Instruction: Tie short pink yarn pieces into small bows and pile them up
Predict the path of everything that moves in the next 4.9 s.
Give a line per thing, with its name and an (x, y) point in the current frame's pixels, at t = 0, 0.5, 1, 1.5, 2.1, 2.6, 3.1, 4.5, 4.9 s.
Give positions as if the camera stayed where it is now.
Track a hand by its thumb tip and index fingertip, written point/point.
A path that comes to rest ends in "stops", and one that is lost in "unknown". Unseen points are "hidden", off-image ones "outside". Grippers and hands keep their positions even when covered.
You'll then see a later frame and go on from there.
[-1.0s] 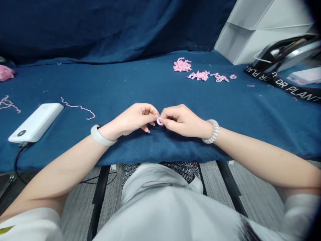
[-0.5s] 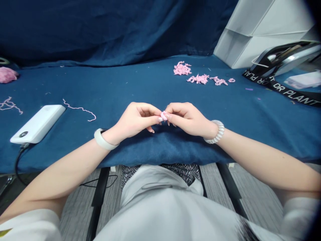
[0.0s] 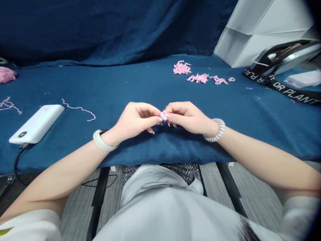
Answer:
small pink yarn bow: (164, 116) (162, 116) (163, 117) (163, 116) (164, 111) (163, 112) (163, 114) (164, 109) (163, 114)
left hand: (164, 120)/(164, 118) (162, 120)/(160, 120) (161, 120)/(160, 121) (161, 119)/(160, 120) (160, 116)/(159, 117) (161, 116)/(159, 117) (163, 117)/(159, 119) (163, 112)/(159, 115) (164, 115)/(160, 117)
right hand: (162, 117)/(168, 123) (161, 120)/(166, 123) (163, 113)/(169, 117) (163, 111)/(168, 117) (165, 104)/(173, 115) (165, 103)/(169, 112) (162, 114)/(169, 120) (167, 97)/(165, 114) (160, 110)/(162, 115)

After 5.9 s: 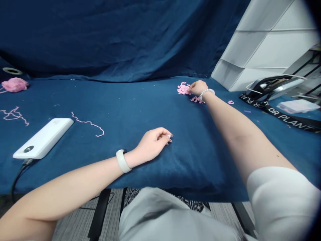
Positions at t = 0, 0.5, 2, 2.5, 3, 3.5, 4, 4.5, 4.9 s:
short pink yarn strand: (90, 122) (90, 122) hidden hidden (131, 132) (161, 146) (170, 138) (180, 125) (171, 127)
left hand: (170, 136)/(172, 138) (155, 130)/(154, 129) unknown
right hand: (189, 92)/(190, 91) (187, 91)/(192, 83) (148, 146)/(131, 123) (147, 151)/(132, 131) (176, 148)/(165, 110) (174, 133)/(174, 137) (175, 130)/(174, 137) (186, 121)/(184, 133) (183, 132)/(183, 136)

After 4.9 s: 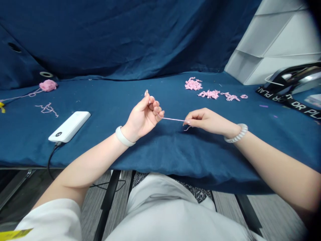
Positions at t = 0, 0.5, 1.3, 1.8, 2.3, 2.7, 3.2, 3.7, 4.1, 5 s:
short pink yarn strand: (173, 120) (174, 113) (172, 121) (168, 137) (178, 127) (174, 127) (165, 136) (178, 130) (167, 131) (167, 135)
left hand: (148, 90)/(159, 105) (158, 100)/(157, 93) (160, 98)/(157, 103) (181, 123)/(175, 127) (182, 123)/(174, 129) (178, 120)/(171, 127) (179, 126)/(173, 131) (180, 128)/(171, 135) (160, 106)/(165, 112) (57, 112)/(55, 112)
right hand: (184, 123)/(185, 128) (200, 109)/(201, 111) (197, 106)/(201, 108) (179, 128)/(180, 129) (180, 127)/(178, 127) (181, 125)/(181, 126) (180, 126)/(181, 128) (179, 129)/(175, 127) (181, 123)/(181, 126) (176, 128)/(173, 130)

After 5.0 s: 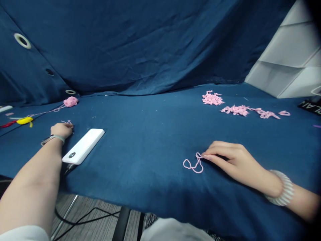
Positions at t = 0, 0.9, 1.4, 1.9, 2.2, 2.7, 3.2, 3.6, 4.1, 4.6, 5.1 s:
short pink yarn strand: (194, 165) (198, 166) (204, 168) (217, 151) (217, 155) (217, 153) (220, 155) (219, 149) (219, 148) (222, 155) (226, 169)
tangled pink yarn strands: (68, 123) (109, 134) stops
right hand: (206, 156)/(202, 159) (212, 167)/(207, 170) (218, 155)/(216, 159) (221, 149)/(220, 155) (222, 151)/(222, 157) (218, 159)/(208, 151) (217, 159)/(209, 155) (226, 142)/(223, 148) (248, 123)/(254, 131) (234, 133)/(237, 138) (227, 151)/(226, 154)

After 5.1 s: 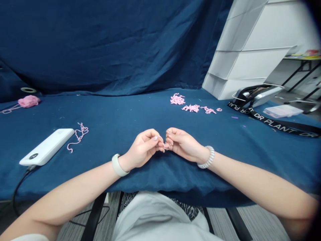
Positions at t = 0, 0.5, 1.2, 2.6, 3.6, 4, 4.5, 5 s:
short pink yarn strand: (165, 145) (165, 150) (164, 154) (164, 146) (166, 145) (166, 143) (166, 142) (164, 145)
left hand: (161, 139)/(160, 143) (165, 148)/(161, 152) (167, 150)/(162, 152) (167, 144)/(166, 147) (168, 147)/(166, 150) (167, 146)/(165, 149) stops
right hand: (166, 133)/(169, 136) (166, 150)/(173, 153) (163, 150)/(169, 154) (166, 143)/(168, 144) (166, 146)/(170, 146) (167, 141)/(163, 139) (167, 140)/(168, 142) (167, 141)/(167, 142)

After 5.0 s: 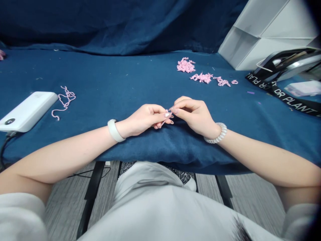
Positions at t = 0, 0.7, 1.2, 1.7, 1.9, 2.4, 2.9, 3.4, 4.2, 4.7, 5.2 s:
short pink yarn strand: (168, 116) (169, 119) (171, 125) (170, 126) (170, 126) (167, 124) (170, 118) (170, 116) (169, 116) (172, 122) (174, 113)
left hand: (173, 116)/(169, 121) (174, 124)/(168, 129) (175, 131)/(173, 135) (176, 131)/(174, 135) (176, 130)/(173, 135) (174, 122)/(172, 125) (176, 120)/(174, 125) (173, 119)/(171, 126) (173, 117)/(171, 122) (173, 129)/(171, 129) (173, 119)/(171, 120)
right hand: (171, 111)/(171, 114) (170, 119)/(169, 118) (170, 128)/(168, 125) (169, 129)/(167, 125) (169, 129)/(166, 123) (170, 118)/(170, 120) (171, 112)/(173, 117) (169, 115)/(167, 117) (174, 112)/(173, 117) (174, 117)/(177, 119) (181, 108)/(182, 111)

